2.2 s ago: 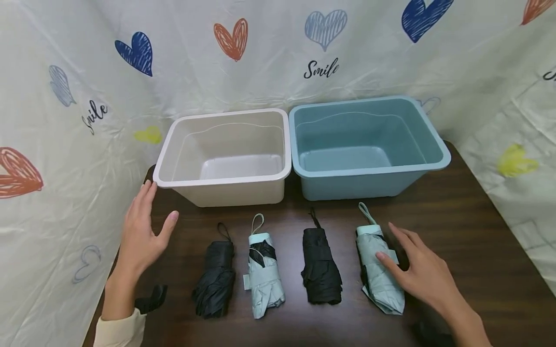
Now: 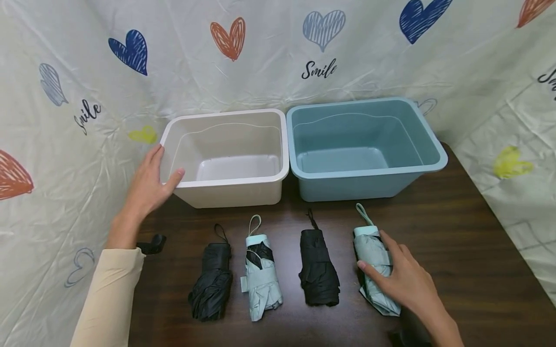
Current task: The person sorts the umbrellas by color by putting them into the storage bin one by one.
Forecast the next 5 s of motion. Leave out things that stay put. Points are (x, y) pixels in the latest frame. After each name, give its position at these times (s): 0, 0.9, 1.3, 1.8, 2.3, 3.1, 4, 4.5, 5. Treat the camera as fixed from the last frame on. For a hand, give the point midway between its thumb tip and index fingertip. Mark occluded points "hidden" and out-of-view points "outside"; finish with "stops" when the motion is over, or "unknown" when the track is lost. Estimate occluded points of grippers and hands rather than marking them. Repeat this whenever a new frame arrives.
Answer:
light blue folded umbrella: (376, 270) (376, 271) (376, 267) (382, 256) (389, 243) (419, 187) (419, 125) (402, 122) (400, 126)
right hand: (379, 247) (381, 249) (381, 247) (387, 236) (395, 224) (430, 170) (423, 108) (407, 108) (399, 118)

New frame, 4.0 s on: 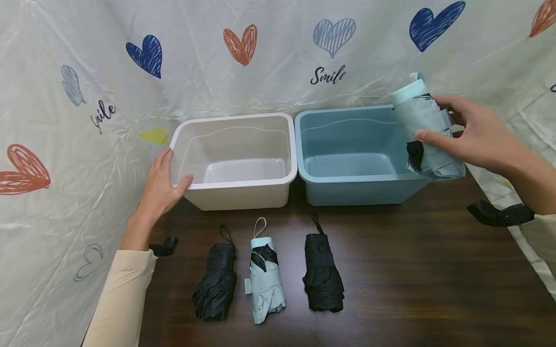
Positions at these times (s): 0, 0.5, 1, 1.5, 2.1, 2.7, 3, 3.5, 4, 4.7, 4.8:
light blue folded umbrella: (427, 132) (411, 128) (408, 132) (394, 161) (367, 174) hidden hidden hidden hidden hidden hidden
right hand: (432, 115) (416, 114) (407, 124) (400, 140) (391, 150) (367, 202) (353, 219) (336, 234) (326, 250) stops

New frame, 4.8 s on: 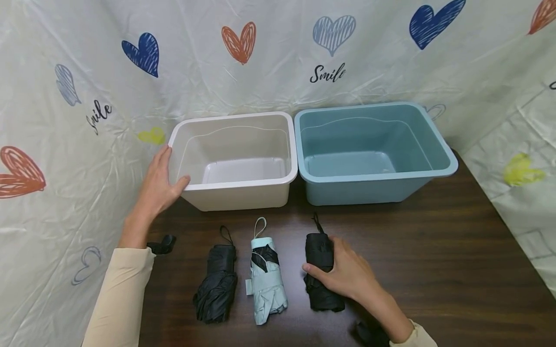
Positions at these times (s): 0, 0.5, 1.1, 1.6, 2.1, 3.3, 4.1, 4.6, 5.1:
black folded umbrella: (323, 273) (323, 273) (325, 272) (328, 264) (334, 252) (318, 173) (288, 135) (268, 131) (254, 138)
right hand: (326, 251) (325, 252) (327, 252) (329, 243) (329, 229) (316, 154) (284, 119) (262, 120) (246, 135)

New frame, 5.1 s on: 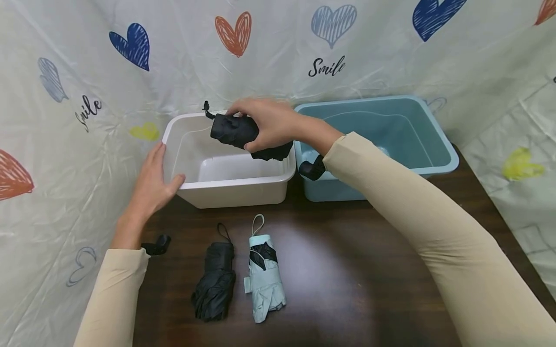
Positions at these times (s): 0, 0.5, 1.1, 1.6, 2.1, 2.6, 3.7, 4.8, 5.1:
black folded umbrella: (250, 136) (248, 144) (256, 174) stops
right hand: (242, 132) (240, 144) (253, 139) (279, 142) (293, 144) (313, 141) (404, 138) (436, 142) (437, 140)

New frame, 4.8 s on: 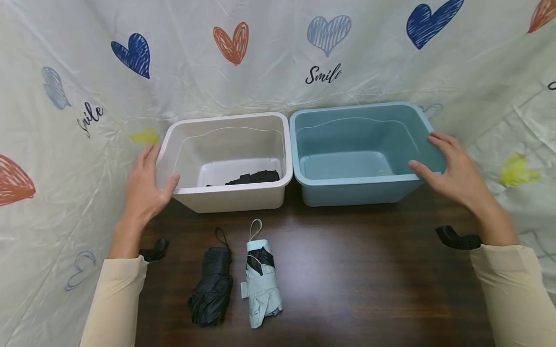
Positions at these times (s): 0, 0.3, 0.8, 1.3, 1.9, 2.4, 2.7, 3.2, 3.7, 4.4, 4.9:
black folded umbrella: (212, 286) (212, 286) (212, 286) (212, 286) (212, 287) (214, 286) (215, 287) (216, 287) (216, 287) (215, 282) (209, 274)
left hand: (175, 160) (166, 178) (166, 212) (206, 247) (220, 263) (221, 271) (224, 272) (225, 274) (223, 274) (224, 268) (220, 260)

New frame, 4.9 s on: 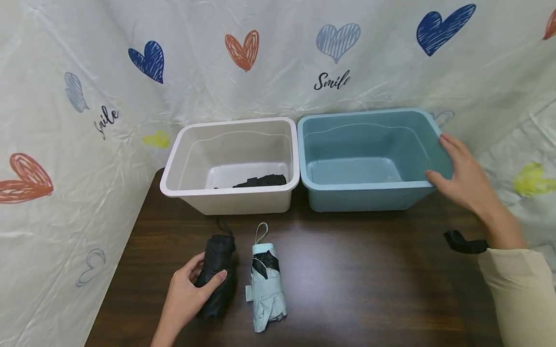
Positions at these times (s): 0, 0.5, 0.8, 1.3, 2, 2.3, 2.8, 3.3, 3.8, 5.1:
black folded umbrella: (215, 276) (210, 271) (206, 268) (204, 253) (206, 232) (208, 221) (208, 207) (211, 188) (213, 171) (219, 153)
left hand: (226, 262) (220, 258) (215, 253) (215, 239) (218, 220) (219, 210) (220, 197) (223, 177) (224, 159) (232, 141)

